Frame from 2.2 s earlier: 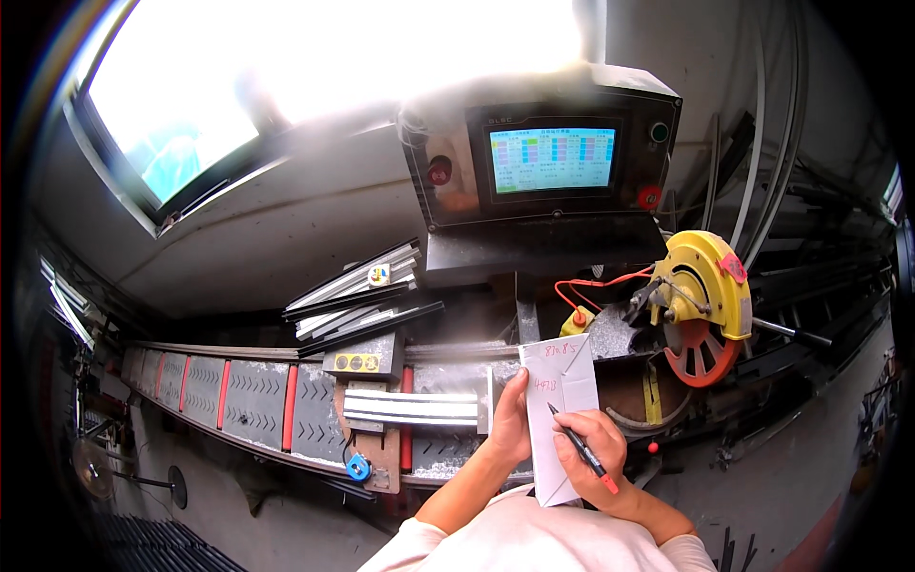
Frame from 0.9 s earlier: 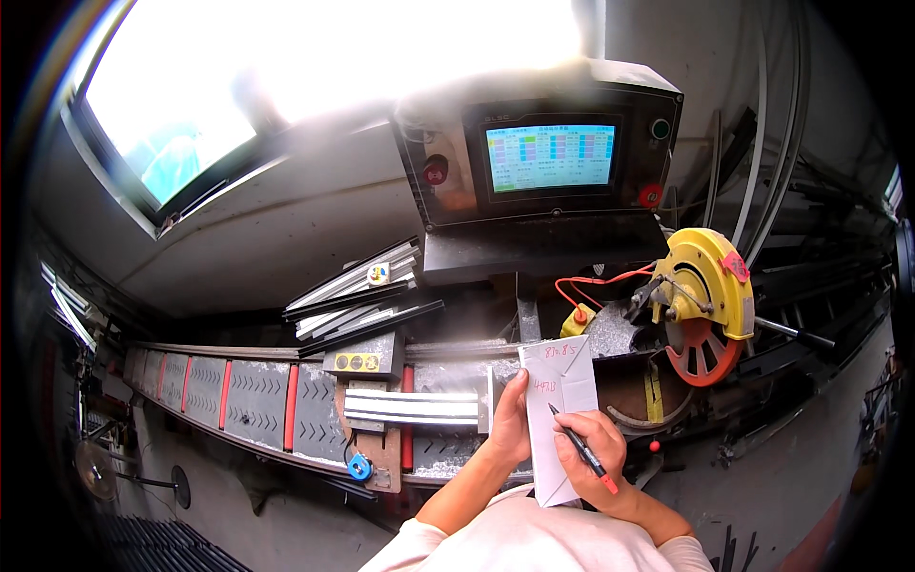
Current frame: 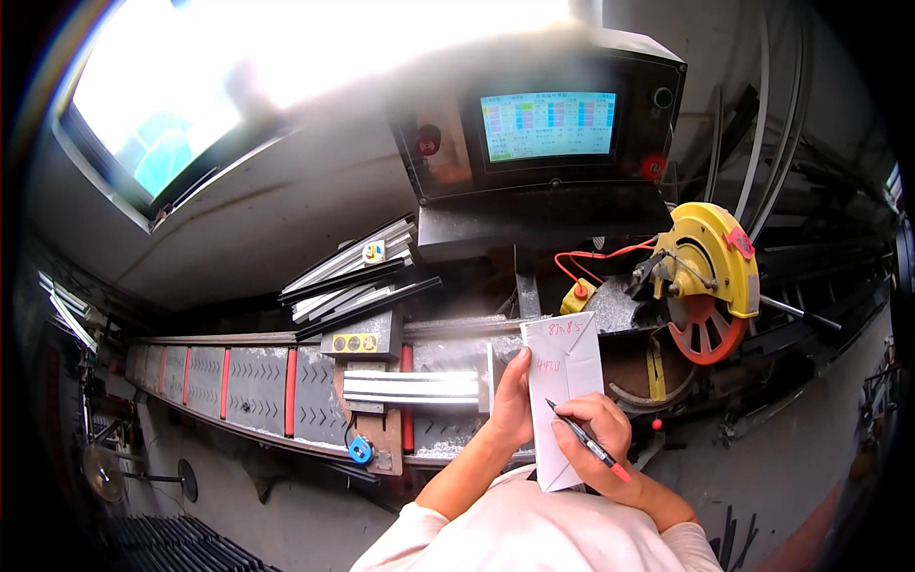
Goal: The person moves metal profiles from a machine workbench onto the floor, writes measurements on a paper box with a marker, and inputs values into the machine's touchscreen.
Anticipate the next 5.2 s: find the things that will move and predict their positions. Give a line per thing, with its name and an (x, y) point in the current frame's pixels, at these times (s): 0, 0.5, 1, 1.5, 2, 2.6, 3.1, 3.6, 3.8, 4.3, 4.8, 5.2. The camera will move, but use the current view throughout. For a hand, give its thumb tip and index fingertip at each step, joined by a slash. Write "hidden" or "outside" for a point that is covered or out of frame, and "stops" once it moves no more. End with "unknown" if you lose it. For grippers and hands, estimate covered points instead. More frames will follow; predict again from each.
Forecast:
white paper box: (565, 399) (563, 398) (564, 398) (566, 401) (565, 403) (563, 401) (563, 400) (563, 398) (561, 397) (554, 385) stops
black marker with red end: (589, 440) (591, 436) (585, 433) (595, 433) (598, 440) (601, 439) (607, 436) (608, 431) (600, 431) (598, 437) stops
left hand: (521, 348)/(568, 343) (519, 349)/(568, 343) (518, 350)/(570, 345) (520, 354)/(570, 347) (522, 356)/(569, 348) (520, 354)/(570, 347) (520, 351)/(565, 347) (518, 352)/(564, 345) (515, 349)/(563, 343) (507, 337)/(553, 329) stops
right hand: (559, 422)/(567, 408) (562, 422)/(572, 407) (558, 418)/(570, 409) (566, 415)/(577, 412) (569, 419)/(583, 417) (575, 416)/(587, 415) (580, 410)/(593, 411) (576, 412)/(591, 409) (566, 416)/(581, 403) (563, 421)/(570, 413) stops

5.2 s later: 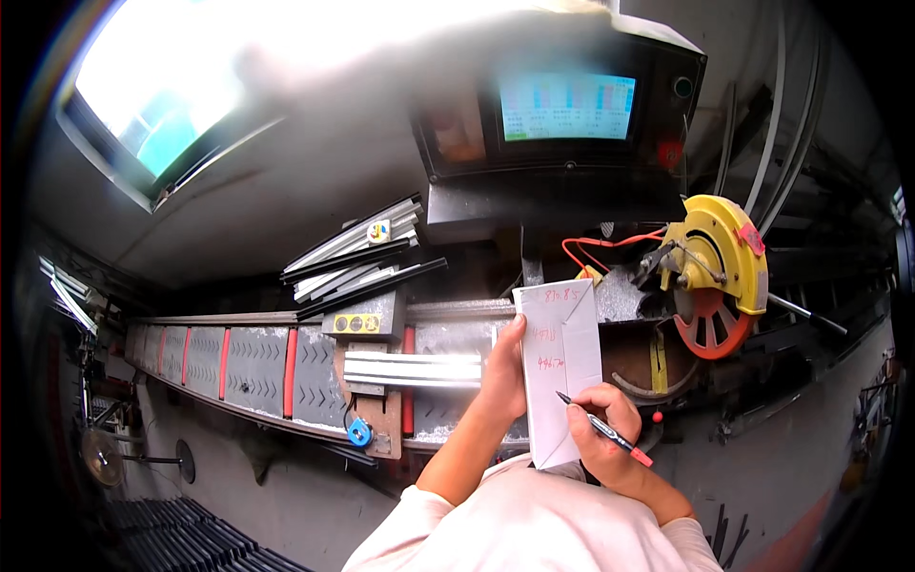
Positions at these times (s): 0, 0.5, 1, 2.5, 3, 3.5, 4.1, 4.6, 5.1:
white paper box: (560, 372) (559, 372) (561, 376) (562, 378) (570, 383) (584, 384) (567, 379) stops
left hand: (516, 317)/(562, 312) (515, 317)/(561, 312) (516, 321)/(563, 316) (521, 322)/(567, 318) (528, 327)/(574, 321) (541, 331)/(583, 323) (518, 329)/(563, 316) (526, 322)/(572, 313) (529, 323)/(575, 315)

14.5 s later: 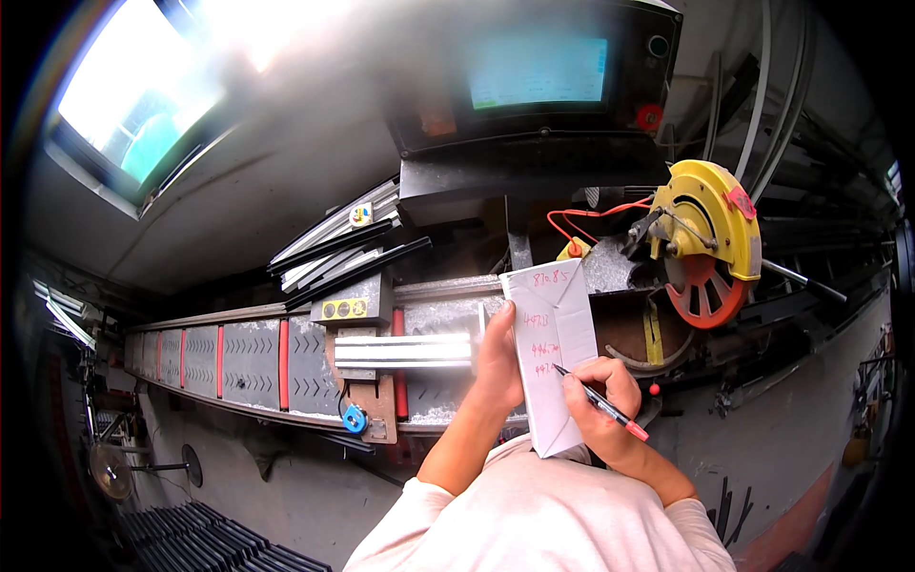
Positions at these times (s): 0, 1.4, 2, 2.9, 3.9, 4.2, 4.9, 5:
white paper box: (555, 356) (558, 359) (581, 386) (617, 368) (622, 346) (624, 339) (597, 315) (589, 315)
black marker with red end: (600, 402) (644, 386) (635, 383) (675, 370) (720, 366) (717, 379) (697, 404) (676, 421)
red marker cap: hidden hidden hidden (534, 343) (555, 326) (561, 321) (546, 396) (545, 396)
left hand: (505, 302)/(553, 292) (501, 298)/(553, 290) (543, 325)/(583, 322) (564, 365)/(578, 357) unknown
right hand: (571, 380)/(586, 381) (620, 367)/(634, 348) (617, 376)/(612, 348) (652, 360)/(658, 327) (728, 360)/(722, 328) (719, 370)/(718, 352) (695, 411)/(702, 391) (671, 420)/(678, 404)

